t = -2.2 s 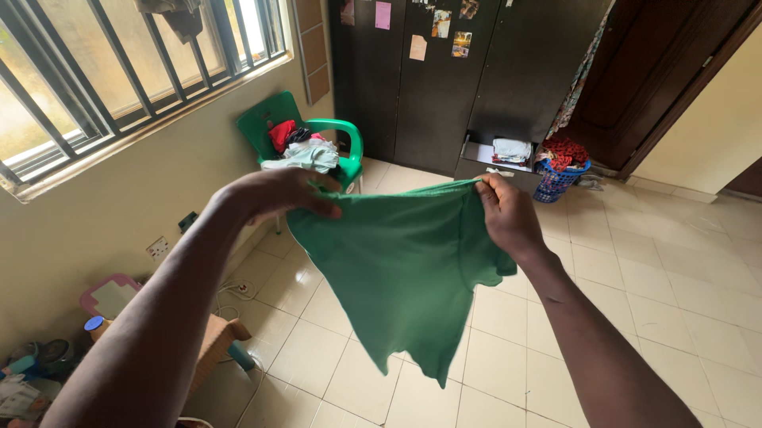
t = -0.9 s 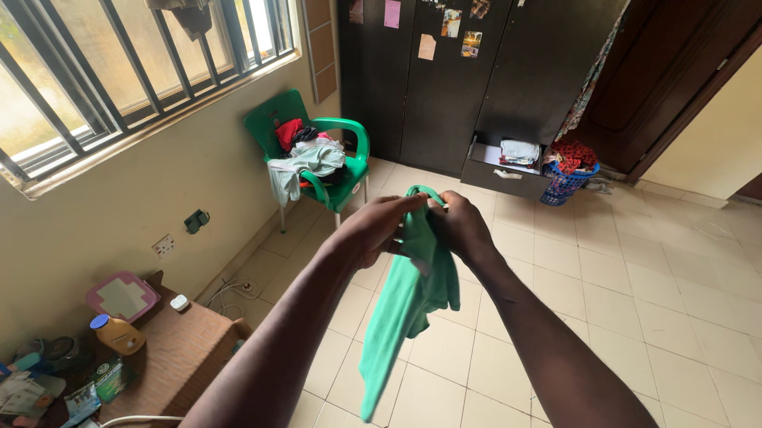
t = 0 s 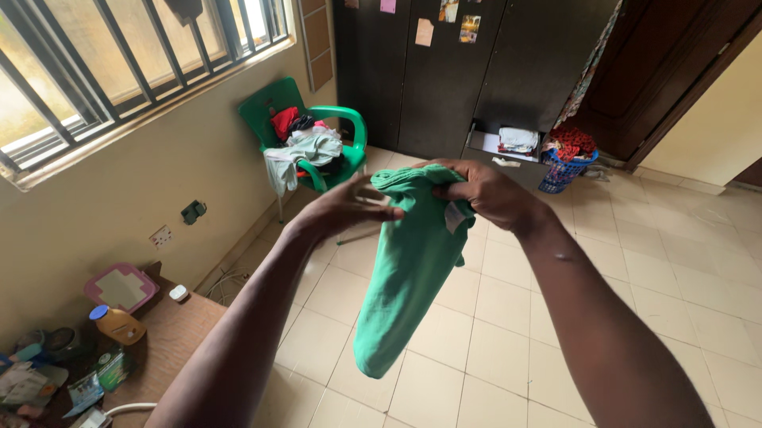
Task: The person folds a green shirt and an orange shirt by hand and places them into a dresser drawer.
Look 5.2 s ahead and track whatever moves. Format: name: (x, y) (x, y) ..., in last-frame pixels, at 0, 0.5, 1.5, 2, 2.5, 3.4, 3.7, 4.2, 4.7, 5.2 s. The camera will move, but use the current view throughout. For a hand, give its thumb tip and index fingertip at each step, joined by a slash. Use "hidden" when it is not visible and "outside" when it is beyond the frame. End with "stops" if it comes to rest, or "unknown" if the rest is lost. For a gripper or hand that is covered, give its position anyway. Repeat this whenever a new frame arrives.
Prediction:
green shirt: (411, 256) (417, 281) (412, 255) (414, 285) (416, 266) (412, 284) (410, 274) (409, 271) (403, 271) (413, 232)
left hand: (395, 211)/(374, 176) (406, 223)/(407, 208) (383, 127)/(396, 139) (362, 174)/(394, 211) (391, 219)/(393, 227) (378, 229)/(360, 207) (364, 232)/(368, 206) (364, 225)/(370, 204) (376, 214)/(373, 204) (399, 145)/(394, 146)
right hand: (437, 194)/(411, 173) (472, 195)/(439, 178) (459, 242)/(430, 243) (476, 227)/(449, 228) (456, 249)/(432, 231) (445, 224)/(477, 205) (442, 245)/(437, 216) (446, 232)/(449, 206) (457, 226)/(460, 211) (460, 238)/(442, 224)

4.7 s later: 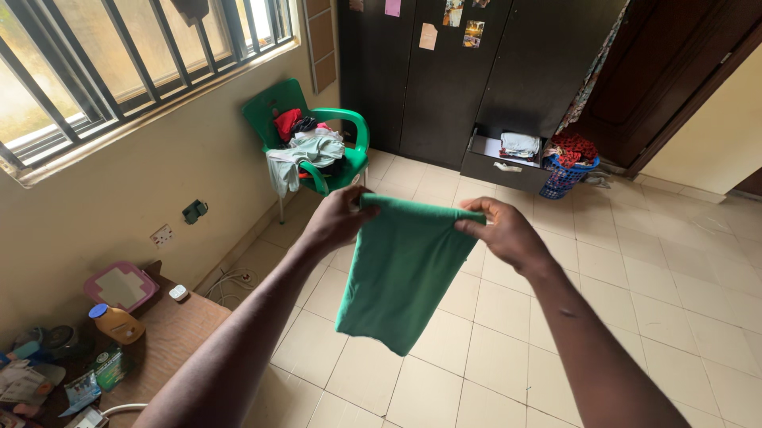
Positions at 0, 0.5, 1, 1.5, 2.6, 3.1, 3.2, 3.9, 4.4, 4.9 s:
green shirt: (402, 271) (414, 233) (420, 272) (416, 254) (397, 262) (402, 271) (409, 270) (401, 291) (370, 257) (365, 295)
left hand: (377, 213)/(373, 204) (400, 145)/(395, 145) (355, 177)/(378, 208) (384, 223)/(388, 220) (382, 246)/(380, 210) (385, 246)/(388, 221) (389, 245)/(388, 224) (386, 241)/(371, 215) (352, 247)/(380, 255) (331, 265)/(363, 255)
right hand: (458, 226)/(460, 211) (461, 238)/(442, 224) (474, 204)/(447, 206) (449, 232)/(441, 223) (434, 276)/(433, 247) (446, 249)/(436, 240) (449, 251)/(446, 250) (397, 248)/(407, 254) (371, 268)/(384, 238) (391, 256)/(408, 239)

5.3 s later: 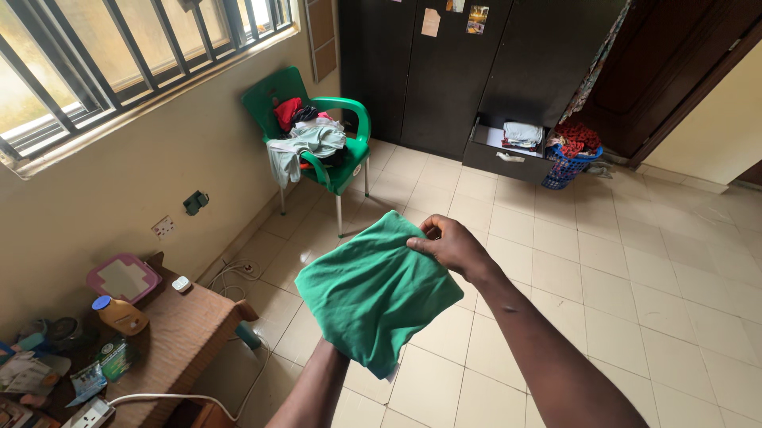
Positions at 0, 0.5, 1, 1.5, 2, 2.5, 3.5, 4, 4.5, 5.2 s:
green shirt: (376, 291) (395, 293) (408, 302) (485, 280) (534, 249) (538, 183) (538, 106) (549, 76) (547, 62) (542, 73)
left hand: (342, 272)/(371, 263) (350, 281)/(379, 273) (363, 277)/(392, 271) (397, 264)/(445, 274) (494, 280)/(476, 263) (489, 198)/(480, 204) (501, 134)/(495, 146) (510, 115)/(503, 127) (517, 112)/(513, 118) (508, 123)/(510, 127)
right hand: (408, 244)/(417, 238) (422, 234)/(431, 235) (457, 250)/(429, 258) (508, 236)/(502, 236) (552, 225)/(550, 225) (560, 184)/(561, 190) (554, 141)/(558, 150) (556, 118)/(560, 126) (550, 119)/(553, 131) (518, 141)/(526, 156)

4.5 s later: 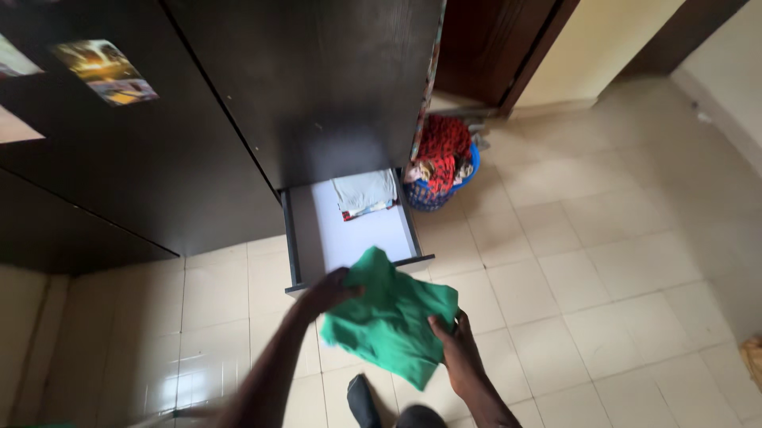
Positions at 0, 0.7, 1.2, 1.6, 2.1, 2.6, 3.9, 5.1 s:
green shirt: (391, 319) (375, 217) (381, 206) (374, 219) (352, 213) (352, 213) hidden hidden
left hand: (365, 291)/(361, 282) (354, 248)/(358, 240) (366, 242)/(375, 226) (370, 295)/(377, 269) (373, 309)/(362, 295) (328, 216)/(323, 220) (231, 326)/(220, 287) outside
right hand: (433, 319)/(442, 311) (386, 288)/(405, 289) (389, 301)/(416, 300) (381, 320)/(404, 297) (373, 290)/(380, 280) (350, 208)/(353, 202) (277, 182)/(248, 189) outside

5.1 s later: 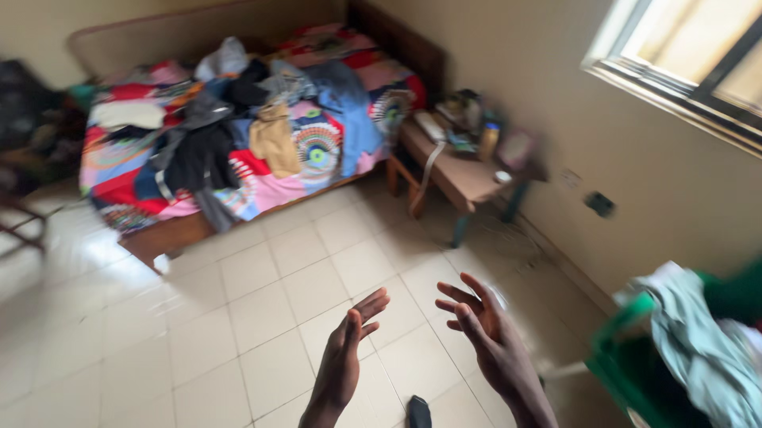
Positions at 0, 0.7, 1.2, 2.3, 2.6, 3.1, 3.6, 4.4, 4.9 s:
dark blue shirt: hidden (257, 125) (257, 125) (257, 125) (257, 125) (257, 125) (257, 125) (257, 125) (247, 42)
left hand: (350, 312)/(378, 293) (346, 212)/(359, 208) (278, 166)/(302, 164) (167, 77)/(194, 82) (181, 51)/(201, 61) (201, 60)/(218, 69) (227, 66)/(239, 78) (250, 93)/(255, 105) (243, 42)/(256, 54)
right hand: (461, 310)/(461, 277) (427, 196)/(419, 187) (351, 154)/(351, 150) (223, 62)/(229, 65) (214, 47)/(220, 52) (218, 55)/(227, 62) (251, 82)/(258, 89) (261, 94)/(263, 102) outside

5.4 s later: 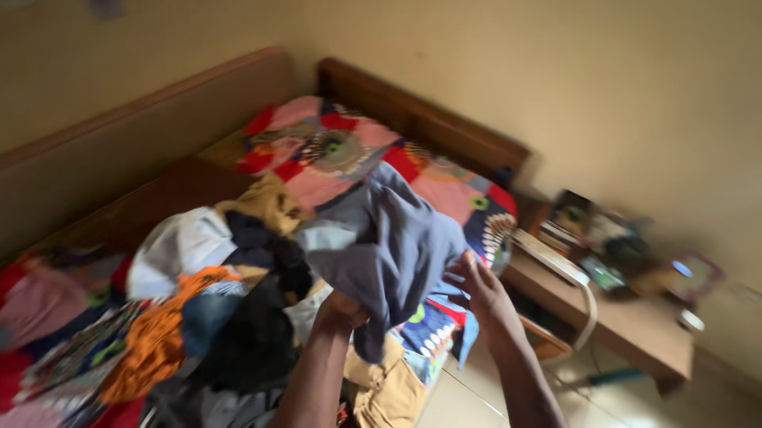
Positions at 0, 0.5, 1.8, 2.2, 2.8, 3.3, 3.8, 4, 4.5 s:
dark blue shirt: (391, 252) (586, 334) outside outside outside outside outside outside outside
left hand: (381, 276)/(394, 273) (520, 309)/(551, 309) outside outside outside outside outside outside outside
right hand: (462, 260)/(439, 272) (652, 325)/(621, 302) outside outside outside outside outside outside outside

